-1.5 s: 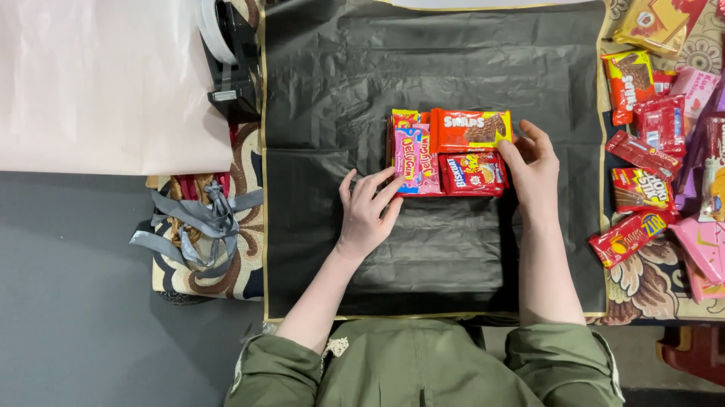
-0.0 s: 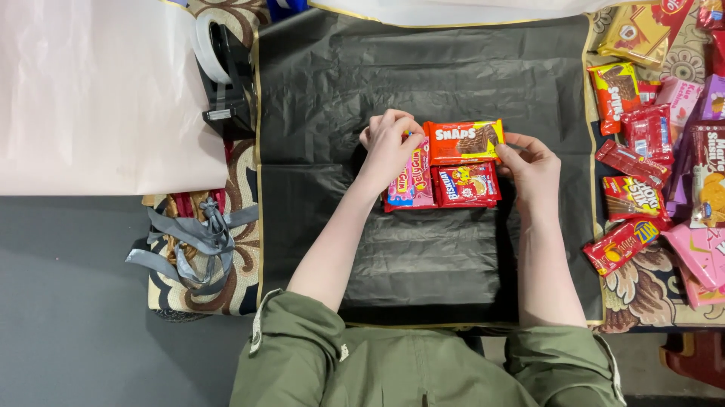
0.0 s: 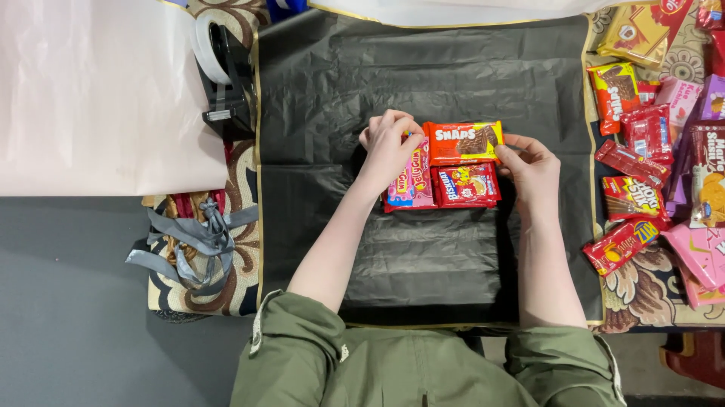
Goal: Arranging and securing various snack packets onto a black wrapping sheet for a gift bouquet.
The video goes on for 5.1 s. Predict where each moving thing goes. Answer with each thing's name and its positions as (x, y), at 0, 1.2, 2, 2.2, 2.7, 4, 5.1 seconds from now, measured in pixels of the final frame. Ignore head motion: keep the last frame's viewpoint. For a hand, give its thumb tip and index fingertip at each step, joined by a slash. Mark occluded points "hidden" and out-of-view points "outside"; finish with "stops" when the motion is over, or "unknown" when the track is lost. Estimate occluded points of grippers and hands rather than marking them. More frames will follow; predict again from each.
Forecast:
orange Snaps packet: (464, 142) (464, 144) (464, 142) (465, 142) (481, 132) (457, 145) (457, 145)
left hand: (421, 137)/(420, 138) (452, 194)/(449, 168) (451, 201)/(452, 179) (431, 185)/(432, 164) (424, 182)/(423, 158) (438, 200)/(444, 187) (392, 192)/(391, 179)
right hand: (497, 146)/(505, 139) (490, 189)/(494, 190) (491, 152)/(498, 123) (482, 161)/(494, 118) (485, 155)/(491, 111) (493, 191)/(497, 184) (513, 194)/(503, 186)

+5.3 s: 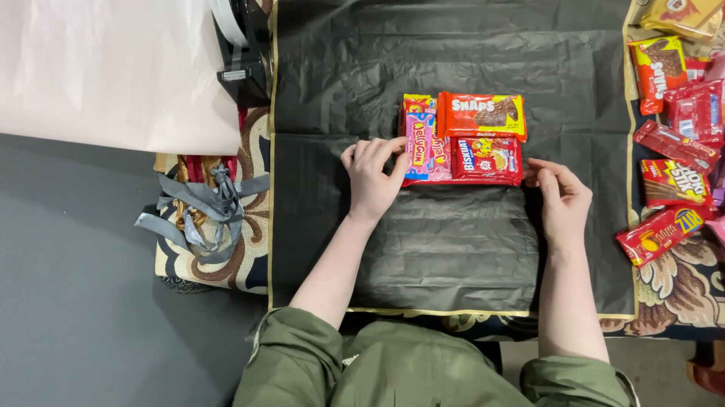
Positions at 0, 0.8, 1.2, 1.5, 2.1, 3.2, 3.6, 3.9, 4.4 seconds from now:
black tape dispenser: (240, 47) (240, 47) (240, 47) (240, 47) (240, 47) (230, 17) (248, 23) (255, 36) (255, 35)
left hand: (406, 155)/(407, 144) (409, 155)/(407, 143) (411, 156)/(407, 144) (410, 155)/(407, 148) (400, 151)/(401, 142) (240, 41)/(192, 32) (291, 58)/(242, 55) (255, 44)/(263, 66) (242, 38)/(218, 65)

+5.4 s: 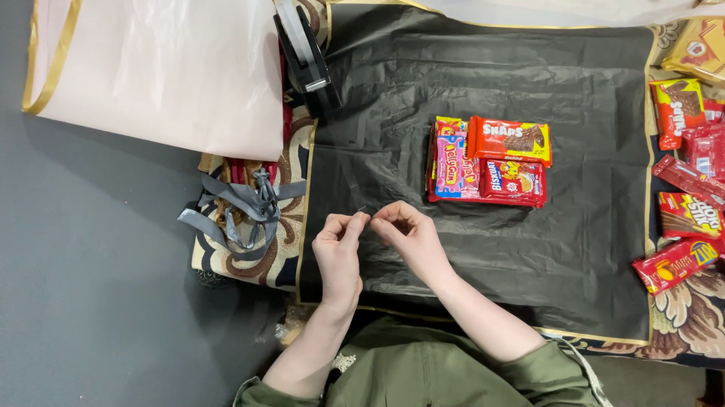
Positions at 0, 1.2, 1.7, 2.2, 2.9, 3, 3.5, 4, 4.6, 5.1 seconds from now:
strip of clear tape: (342, 153) (344, 154) (351, 157) (351, 155) (383, 153) (405, 152) (492, 140) (510, 129) (508, 132) (531, 147)
left hand: (364, 216)/(369, 222) (316, 110)/(319, 115) (324, 90)/(325, 95) (324, 92)/(325, 94) (335, 92)/(335, 93) (350, 99)/(349, 97) (410, 115)/(407, 111) (428, 123)/(425, 121) (427, 123)/(425, 122) (492, 78)/(494, 75)
right hand: (374, 223)/(373, 220) (374, 225)/(374, 234) (376, 224)/(376, 233) (376, 221)/(376, 229) (433, 214)/(432, 219) (465, 209)/(463, 214) (581, 162)/(585, 175) (596, 130)/(603, 144) (588, 137)/(598, 151) (575, 219)/(578, 233)

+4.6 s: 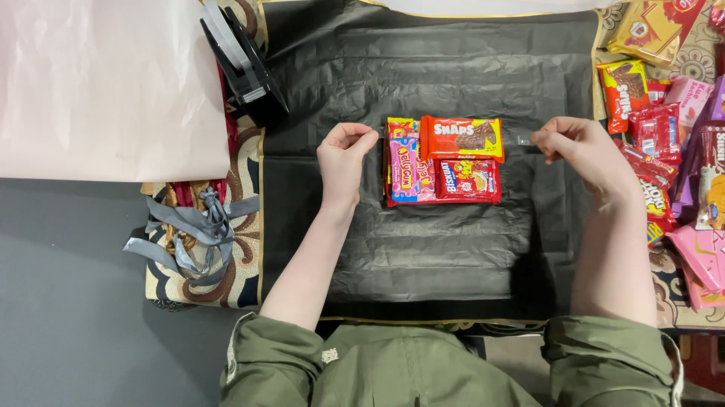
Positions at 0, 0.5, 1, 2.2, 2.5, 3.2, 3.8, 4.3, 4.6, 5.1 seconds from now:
strip of clear tape: (457, 138) (480, 153) (507, 143) (498, 104) (506, 96) (481, 180) (462, 186) stops
left hand: (374, 134)/(371, 133) (438, 80)/(439, 77) (457, 116)/(461, 108) (455, 125)/(458, 118) (457, 109)/(458, 109) (446, 212)/(442, 215) (443, 221)/(449, 216) (438, 179)/(452, 171) (437, 173)/(458, 169) (444, 167)/(457, 169)
right hand: (535, 137)/(545, 151) (525, 224)/(528, 239) (562, 161)/(553, 174) (547, 75)/(538, 91) (545, 85)/(536, 101) (496, 226)/(491, 235) (464, 240)/(458, 246) (465, 238)/(458, 243) (470, 235)/(463, 240) (465, 231)/(459, 237)

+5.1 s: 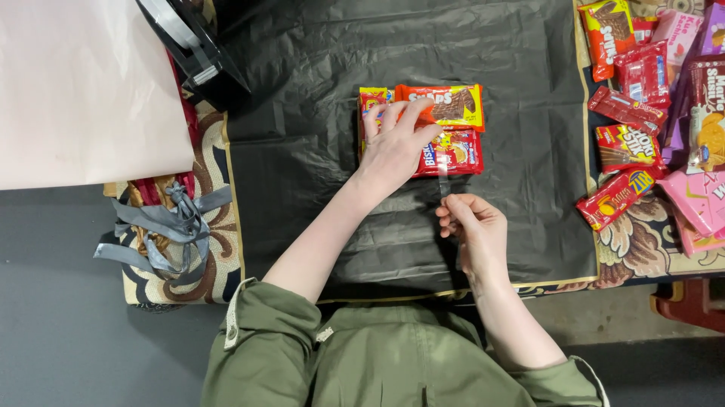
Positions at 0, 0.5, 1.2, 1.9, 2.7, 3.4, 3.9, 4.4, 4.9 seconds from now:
pink and blue JellyGum packet: (376, 121) (376, 121) (376, 121) (376, 121) (376, 121) (376, 121) (376, 121) (376, 121) (269, 68)
left hand: (421, 131)/(435, 132) (437, 154)/(435, 132) (437, 174)/(434, 159) (419, 195)/(430, 187) (415, 194)/(427, 184) (419, 206)/(426, 185) (421, 212)/(428, 184) (420, 212)/(426, 187) (257, 86)/(268, 92)
right hand: (449, 197)/(443, 204) (445, 201)/(438, 206) (442, 202)/(438, 206) (445, 194)/(434, 193) (462, 192)/(436, 192) (449, 198)/(433, 183) (459, 197)/(442, 179) (455, 199)/(437, 178) (441, 202)/(425, 187)

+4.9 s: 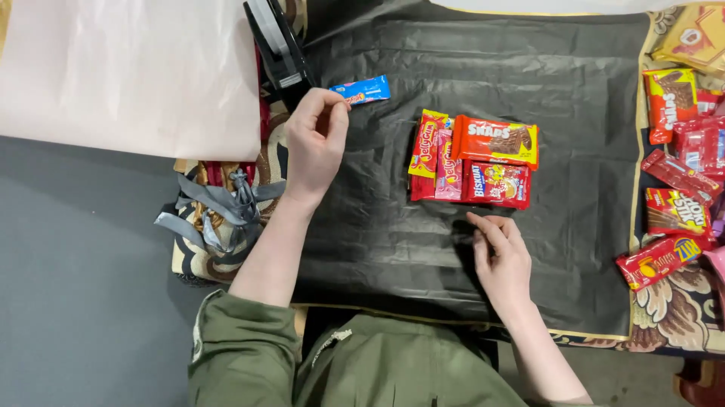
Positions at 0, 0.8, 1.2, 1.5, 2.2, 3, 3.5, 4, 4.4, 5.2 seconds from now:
pink and blue JellyGum packet: (359, 92) (435, 174) (485, 208) (483, 209) (455, 221) (436, 239) (436, 239) (436, 239) (436, 239) (431, 235)
yellow and red JellyGum packet: (427, 144) (427, 144) (425, 148) (428, 150) (427, 150) (394, 141) (424, 151) (425, 152) (430, 149) (433, 146)
left hand: (341, 105)/(350, 111) (421, 183)/(428, 183) (408, 167)/(406, 152) (415, 168)/(415, 154) (419, 167)/(417, 154) (385, 156)/(386, 143) (414, 167)/(415, 154) (415, 169)/(415, 157) (424, 168)/(418, 154) (434, 169)/(435, 149)
right hand: (481, 234)/(469, 217) (451, 222)/(455, 198) (483, 219)/(485, 217) (481, 221)/(483, 220) (460, 233)/(464, 220) (449, 194)/(454, 188) (448, 194)/(453, 191) (455, 186)/(458, 189) (452, 187)/(456, 190) (442, 219)/(444, 219)

